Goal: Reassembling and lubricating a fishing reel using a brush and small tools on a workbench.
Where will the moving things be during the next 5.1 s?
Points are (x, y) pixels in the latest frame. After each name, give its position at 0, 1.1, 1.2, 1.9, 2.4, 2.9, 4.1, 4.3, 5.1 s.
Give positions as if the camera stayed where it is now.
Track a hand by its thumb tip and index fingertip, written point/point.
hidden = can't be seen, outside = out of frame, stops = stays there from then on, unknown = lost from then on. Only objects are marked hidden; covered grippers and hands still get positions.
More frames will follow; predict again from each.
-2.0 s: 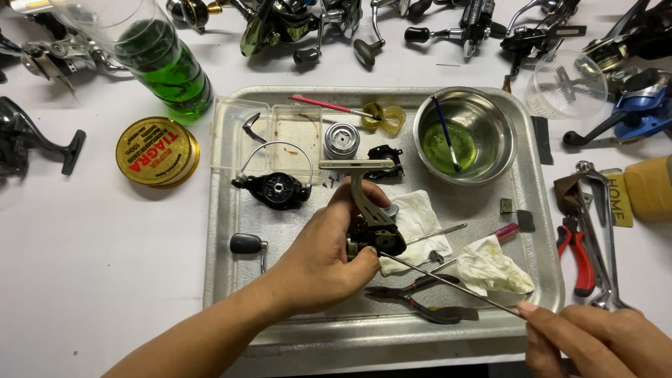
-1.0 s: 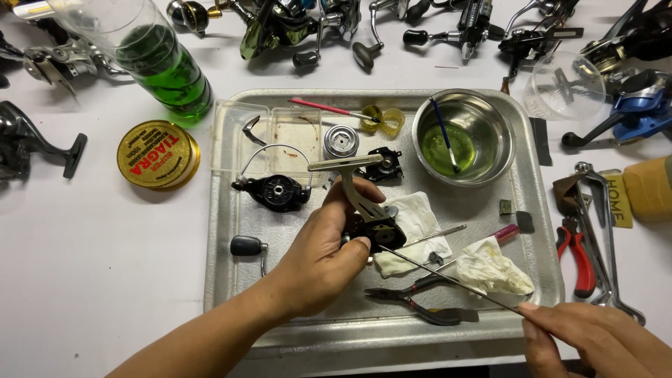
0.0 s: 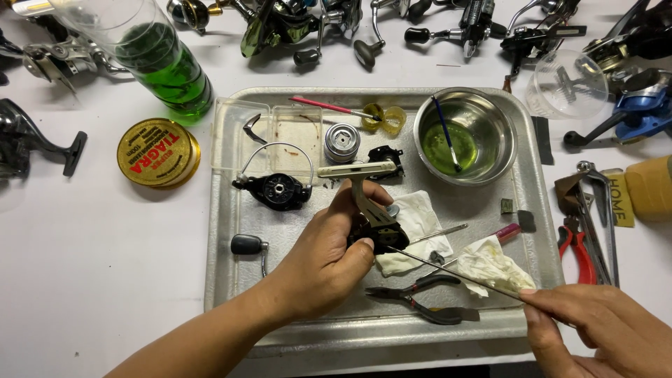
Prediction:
spinning reel body with silver foot: (375, 224) (383, 237) (384, 237) (388, 239) (389, 244) (391, 245) (385, 236) stops
long thin screwdriver: (488, 287) (501, 291) (501, 292) (501, 288) (501, 270) stops
left hand: (365, 242)/(385, 207) (377, 265)/(400, 215) (376, 266)/(402, 213) (380, 275)/(405, 216) (378, 276)/(408, 221) (381, 277)/(409, 226) (374, 271)/(401, 210) (372, 270)/(402, 209) (371, 267)/(397, 204)
right hand: (530, 308)/(523, 289) (545, 307)/(535, 292) (546, 307)/(534, 292) (556, 306)/(553, 284) (556, 275)/(548, 258) (554, 270)/(545, 257) (559, 274)/(552, 259) (559, 271)/(550, 258) (550, 274)/(542, 261)

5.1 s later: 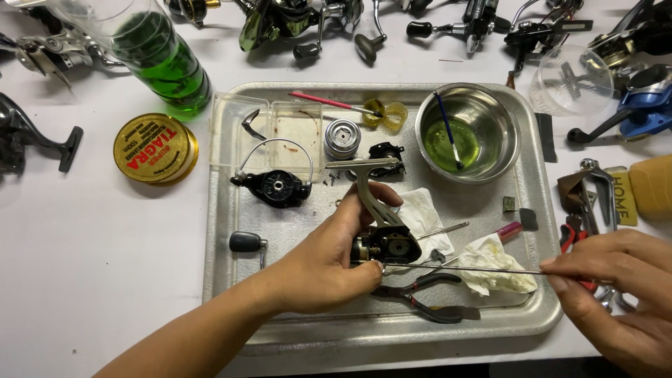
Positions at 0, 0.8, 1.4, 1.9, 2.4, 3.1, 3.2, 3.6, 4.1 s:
spinning reel body with silver foot: (384, 231) (385, 231) (383, 228) (384, 225) (385, 220) stops
long thin screwdriver: (501, 271) (501, 271) (492, 263) (491, 262) (521, 260) (514, 263) (511, 263) stops
left hand: (372, 266)/(399, 202) (373, 268)/(401, 207) (377, 266)/(395, 212) (383, 239)/(395, 205) (373, 215)/(393, 197) (376, 215)/(394, 205) (380, 217)/(395, 205) (383, 225)/(395, 210) (384, 226)/(398, 211)
right hand: (554, 274)/(546, 261) (552, 284)/(544, 264) (524, 266)/(520, 263) (522, 267)/(515, 263) (579, 276)/(573, 261) (561, 279)/(560, 266) (557, 279)/(556, 266) stops

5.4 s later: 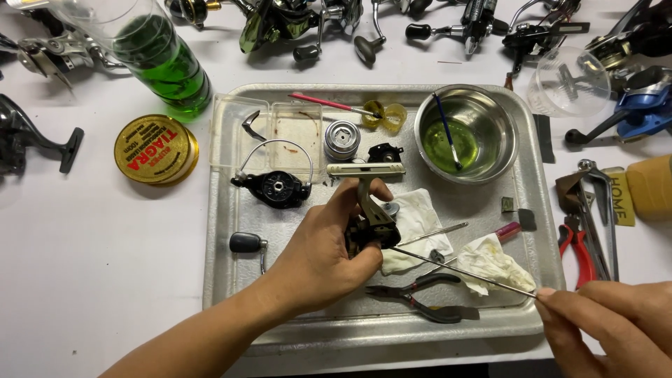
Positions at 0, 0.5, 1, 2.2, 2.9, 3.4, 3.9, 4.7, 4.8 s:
spinning reel body with silver foot: (373, 222) (373, 221) (372, 221) (374, 225) (373, 225) (372, 225) (370, 220) (367, 213) (366, 210)
long thin screwdriver: (499, 285) (496, 288) (500, 288) (495, 285) (496, 279) (491, 275) (480, 266) (485, 274) (487, 278)
left hand: (369, 248)/(385, 205) (371, 248)/(385, 206) (374, 246)/(388, 207) (372, 248)/(392, 209) (370, 248)/(391, 208) (367, 249)/(391, 208) (367, 234)/(388, 198) (371, 228)/(376, 186) (373, 230)/(373, 185)
right hand: (544, 300)/(546, 288) (543, 309)/(544, 292) (545, 306)/(547, 292) (535, 296)/(522, 284) (525, 284)/(530, 277) (514, 278)/(522, 274) (504, 279)/(508, 269) (511, 287)/(522, 275) (512, 293)/(524, 285)

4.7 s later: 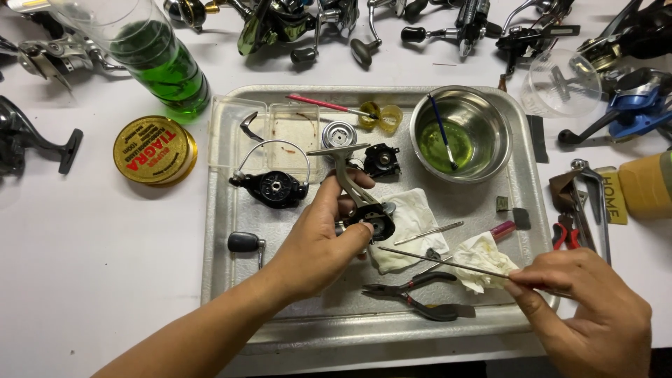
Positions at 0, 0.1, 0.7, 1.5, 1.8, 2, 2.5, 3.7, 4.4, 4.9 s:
spinning reel body with silver foot: (363, 211) (363, 208) (354, 199) (344, 190) (345, 191) (343, 191) stops
long thin screwdriver: (480, 271) (482, 275) (461, 280) (451, 276) (451, 276) (450, 275) stops
left hand: (368, 226)/(373, 185) (370, 228)/(369, 184) (368, 218)/(360, 181) (360, 206)/(343, 173) (359, 207)/(340, 173) (356, 206)/(338, 171) stops
right hand: (505, 283)/(516, 271) (506, 289)/(518, 281) (488, 314)/(485, 294) (477, 298)/(484, 289) (476, 294)/(482, 289) (475, 293)/(480, 286) (471, 292)/(478, 287) (472, 292)/(475, 290) (470, 290)/(471, 284) (469, 285)/(472, 281)

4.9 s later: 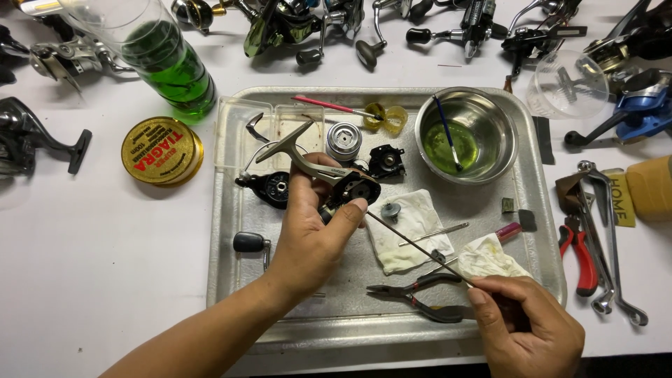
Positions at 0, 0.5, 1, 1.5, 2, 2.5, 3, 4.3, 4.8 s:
spinning reel body with silver foot: (345, 186) (354, 190) (357, 191) (361, 196) (363, 197) (364, 197) (365, 200) (358, 198) (358, 198)
long thin screwdriver: (452, 271) (462, 261) (460, 258) (464, 259) (478, 259) (481, 255) (480, 245) (467, 239) (473, 242)
left hand: (360, 204)/(337, 169) (357, 207)/(359, 174) (368, 213)/(373, 174) (377, 218)/(386, 176) (378, 220)/(389, 177) (377, 220)/(389, 178) (381, 222)/(388, 182) (371, 217)/(380, 184) (373, 218)/(379, 181)
right hand: (473, 285)/(476, 281) (490, 283)/(494, 279) (491, 275)/(494, 270) (493, 278)/(495, 269) (506, 277)/(514, 272) (504, 282)/(526, 267) (517, 264)/(519, 258) (504, 264)/(503, 258) (502, 268)/(517, 254)

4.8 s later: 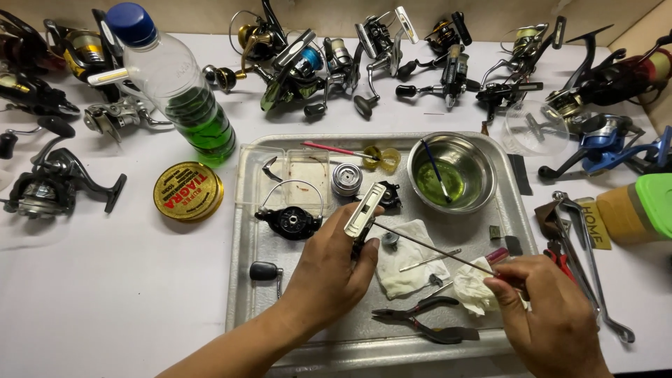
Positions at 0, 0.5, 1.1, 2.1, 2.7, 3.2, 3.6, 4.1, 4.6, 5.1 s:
spinning reel body with silver foot: (361, 225) (371, 234) (367, 226) (356, 217) (365, 232) (361, 225) (345, 217) (387, 243) (384, 268) (383, 263)
long thin screwdriver: (462, 261) (473, 267) (465, 268) (448, 292) (446, 296) (441, 281) stops
left hand: (375, 242)/(378, 210) (382, 251)/(389, 226) (382, 249)/(384, 219) (349, 216)/(357, 198) (357, 215)/(368, 213) (352, 214)/(363, 208) (323, 204)/(342, 200) (381, 232)/(393, 235) (383, 254)/(368, 259) (385, 258)/(368, 224)
right hand: (491, 285)/(503, 272) (506, 279)/(503, 278) (477, 284)/(466, 262) (469, 295)/(460, 284) (465, 294)/(460, 283) (465, 261)/(464, 248) (435, 233)/(436, 226) (426, 274)/(431, 269) (434, 278)/(442, 274) (451, 262)/(442, 251)

